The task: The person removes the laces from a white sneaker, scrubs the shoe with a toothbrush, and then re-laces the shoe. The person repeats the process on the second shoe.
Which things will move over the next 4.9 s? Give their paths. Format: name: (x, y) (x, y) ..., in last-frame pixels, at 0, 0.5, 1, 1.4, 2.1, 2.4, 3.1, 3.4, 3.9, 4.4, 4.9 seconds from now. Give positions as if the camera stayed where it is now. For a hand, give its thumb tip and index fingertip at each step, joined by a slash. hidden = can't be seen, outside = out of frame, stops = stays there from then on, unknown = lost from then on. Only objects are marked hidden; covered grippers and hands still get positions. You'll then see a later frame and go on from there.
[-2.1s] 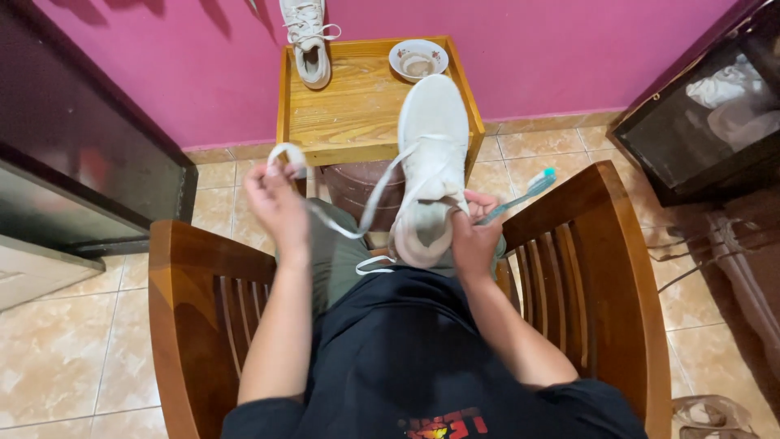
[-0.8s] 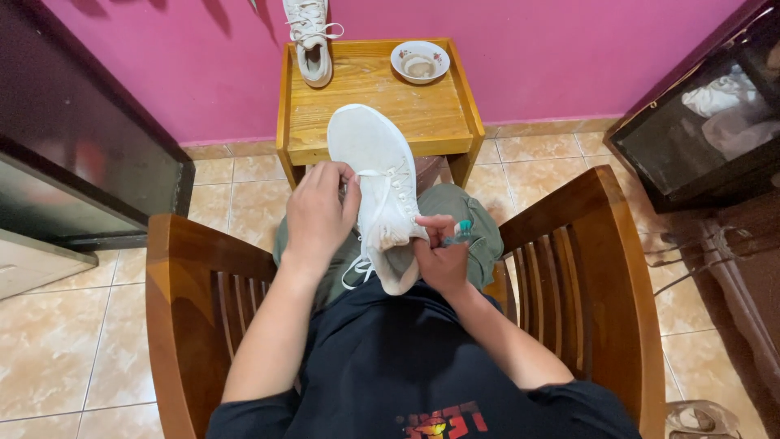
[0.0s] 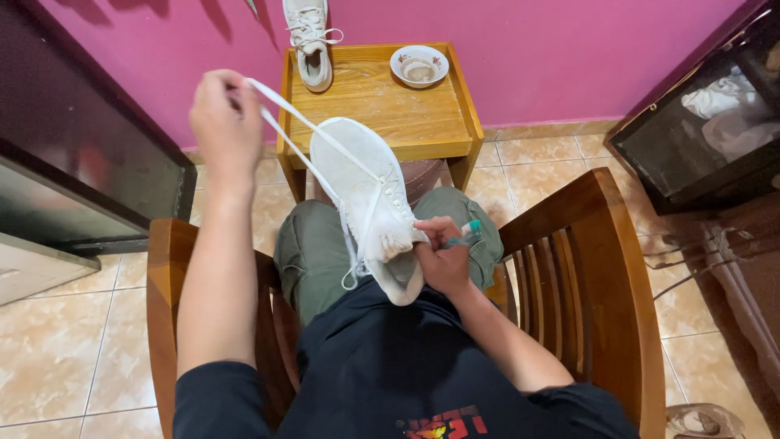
white sneaker: (370, 205) (424, 176) (407, 184) (409, 186) (415, 180) (448, 159) (392, 200) (390, 206) (411, 185) (419, 177) (445, 119)
teal toothbrush: (463, 238) (537, 202) (521, 216) (525, 217) (538, 214) (571, 207) (490, 242) (491, 240) (527, 226) (529, 213) (533, 146)
white shoelace: (311, 152) (244, 165) (340, 199) (370, 184) (355, 190) (322, 177) (369, 191) (331, 184) (155, 167) (293, 127) (366, 151)
left hand: (245, 87)/(249, 86) (47, 180)/(47, 170) (312, 123)/(304, 115) (368, 190)/(373, 155) (349, 172)/(342, 169) (247, 122)/(243, 126) (371, 176)/(371, 175) (320, 140)/(315, 136) (206, 82)/(207, 88) (295, 116)/(299, 119) (367, 101)/(367, 102)
right hand: (417, 238)/(419, 229) (476, 206)/(478, 197) (460, 217)/(461, 204) (459, 217)/(462, 205) (461, 209)/(472, 201) (485, 200)/(503, 190) (444, 233)/(437, 222) (445, 234)/(437, 224) (467, 221)/(467, 216) (467, 217)/(469, 202) (474, 162)/(481, 144)

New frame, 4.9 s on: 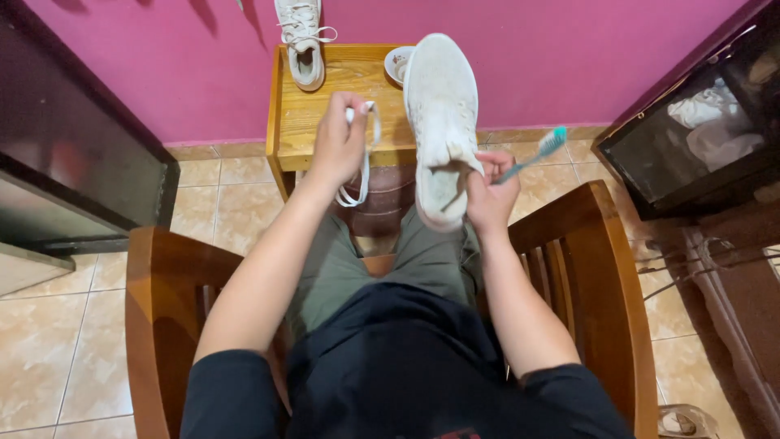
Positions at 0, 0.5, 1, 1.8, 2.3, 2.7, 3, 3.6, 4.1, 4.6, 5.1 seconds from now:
white sneaker: (442, 128) (433, 88) (440, 69) (457, 78) (457, 87) (458, 96) (452, 99) (359, 133) stops
teal toothbrush: (530, 159) (514, 102) (519, 91) (529, 85) (528, 96) (526, 104) (522, 107) (402, 113) (391, 115) (390, 133) (386, 137)
white shoelace: (363, 159) (400, 112) (398, 79) (406, 117) (394, 135) (398, 125) (405, 131) (405, 124) stops
left hand: (364, 107)/(364, 108) (397, 77)/(396, 72) (393, 76)/(396, 72) (386, 142)/(393, 125) (399, 188)/(406, 181) (407, 165)/(411, 149) (386, 159)/(383, 147) (344, 130)/(338, 126) (354, 131)/(344, 127) stops
right hand: (471, 172)/(478, 155) (462, 118)/(467, 101) (460, 94)/(469, 79) (475, 90)/(485, 76) (476, 98)/(484, 86) (475, 108)/(482, 94) (471, 111)/(477, 97) (379, 130)/(376, 121) (386, 124)/(390, 123) (391, 145)/(395, 135) (384, 145)/(392, 135)

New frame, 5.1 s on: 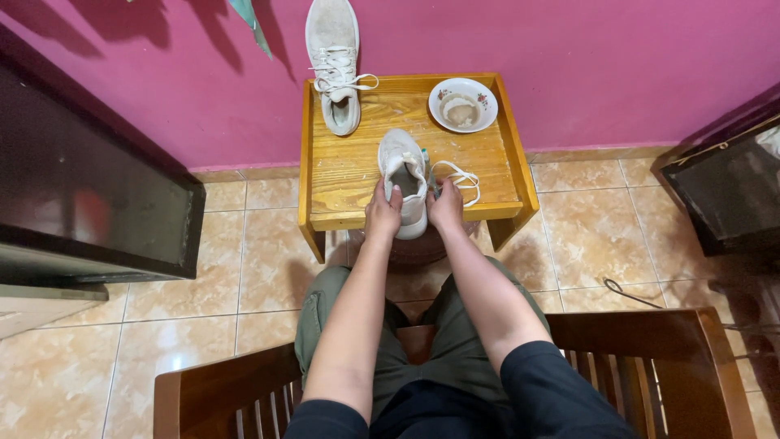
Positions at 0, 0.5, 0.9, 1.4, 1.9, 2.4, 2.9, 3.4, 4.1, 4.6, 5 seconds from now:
white sneaker: (335, 65) (335, 65) (335, 65) (339, 49) (348, 62) (415, 105) (377, 135) (336, 106) (371, 141) (356, 137) (370, 147)
white shoelace: (339, 76) (339, 76) (339, 76) (339, 76) (344, 83) (407, 111) (381, 129) (384, 126) (383, 147) (367, 188) (381, 142)
left hand: (396, 186)/(383, 179) (399, 186)/(384, 179) (382, 176)/(372, 173) (363, 137)/(349, 109) (351, 135)/(347, 140) (357, 187)/(346, 182) (342, 222)/(324, 218) (323, 195)/(297, 199) (348, 225)/(336, 228) (336, 217)/(325, 224) (348, 225)/(332, 233)
right hand: (429, 192)/(438, 180) (436, 203)/(447, 187) (467, 265)/(462, 257) (459, 257)/(454, 254) (457, 259)/(451, 256) (442, 156)/(433, 147) (412, 161)/(417, 166) (563, 127)/(555, 151) (376, 187)/(394, 155) (335, 353)/(337, 347) (390, 180)/(388, 162)

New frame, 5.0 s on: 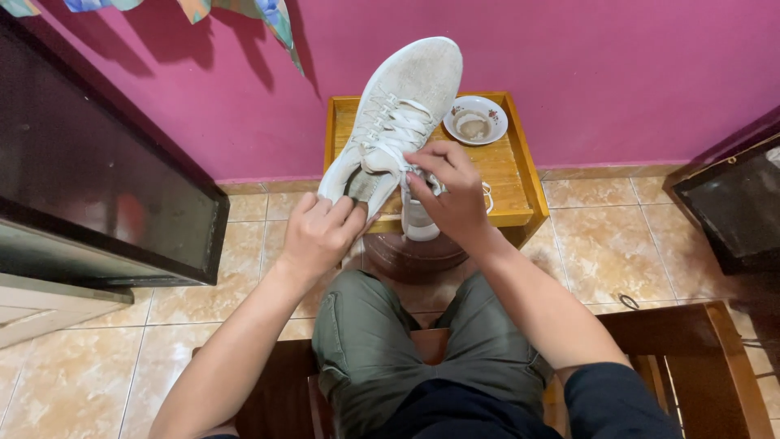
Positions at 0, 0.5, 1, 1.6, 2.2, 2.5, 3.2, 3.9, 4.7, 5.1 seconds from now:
white sneaker: (394, 126) (390, 133) (351, 124) (408, 127) (441, 120) (410, 129) (358, 162) (360, 162) (365, 164) (378, 164)
white shoelace: (400, 137) (402, 160) (354, 174) (395, 153) (436, 139) (425, 149) (372, 173) (369, 169) (372, 168) (329, 168)
left hand: (369, 209)/(354, 217) (370, 211)/(355, 207) (356, 196)/(328, 209) (385, 222)/(374, 230) (320, 178)/(336, 200) (381, 215)/(378, 212) (367, 205)/(363, 205) (364, 201)/(362, 197) (368, 209)/(362, 198) (208, 154)/(213, 157)
right hand: (407, 170)/(406, 154) (409, 223)/(431, 223) (398, 405)/(355, 356) (389, 209)/(419, 170) (431, 185)/(436, 156) (415, 182)/(434, 149) (396, 209)/(401, 169) (399, 207)/(400, 162) (402, 208)/(404, 164) (412, 206)/(416, 167)

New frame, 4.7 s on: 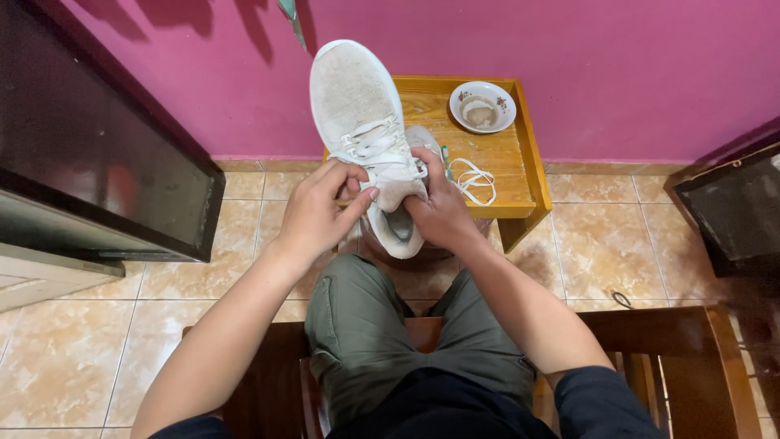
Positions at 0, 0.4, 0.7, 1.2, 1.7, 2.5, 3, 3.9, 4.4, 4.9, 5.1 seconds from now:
white sneaker: (369, 146) (383, 147) (376, 153) (361, 154) (384, 135) (377, 138) (375, 130) (452, 102) (378, 132) (385, 128) (375, 133)
white shoelace: (377, 151) (333, 149) (367, 160) (372, 162) (379, 155) (376, 155) (385, 146) (436, 122) (390, 152) (395, 152) (387, 155)
left hand: (371, 194)/(365, 182) (205, 127)/(210, 130) (297, 148)/(292, 161) (382, 195)/(385, 192) (330, 170)/(327, 168) (346, 173)/(344, 177) (406, 224)/(391, 188) (365, 249)/(366, 225) (365, 182)/(367, 174) (375, 207)/(376, 201) (368, 185)/(362, 176)
right hand: (405, 194)/(409, 149) (416, 194)/(422, 152) (415, 197)/(420, 153) (405, 204)/(411, 151) (414, 184)/(424, 145) (414, 181)/(421, 143) (407, 185)/(420, 139) (453, 143)/(475, 111) (416, 197)/(416, 140) (411, 186)/(421, 139) (414, 195)/(417, 144)

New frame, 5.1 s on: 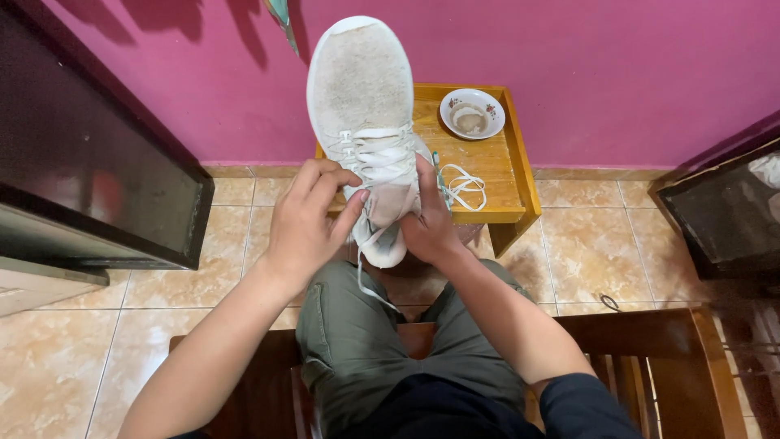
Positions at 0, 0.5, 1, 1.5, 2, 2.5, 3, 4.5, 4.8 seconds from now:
white sneaker: (368, 139) (343, 179) (356, 157) (369, 152) (366, 160) (381, 169) (403, 150) stops
white shoelace: (380, 161) (360, 190) (368, 170) (376, 161) (370, 168) (315, 147) (389, 162) (419, 178) (421, 171)
left hand: (362, 191)/(356, 182) (342, 178)/(334, 173) (353, 188)/(344, 186) (361, 197)/(339, 194) (342, 179)/(337, 184) (191, 95)/(192, 99) (321, 177)/(315, 174) (424, 206)/(411, 202) (406, 186)/(394, 191)
right hand: (407, 201)/(410, 151) (396, 223)/(387, 170) (390, 204)/(394, 158) (399, 198)/(404, 154) (395, 206)/(399, 164) (417, 212)/(416, 173) (431, 199)/(438, 158) (427, 207)/(439, 169) (435, 204)/(434, 165)

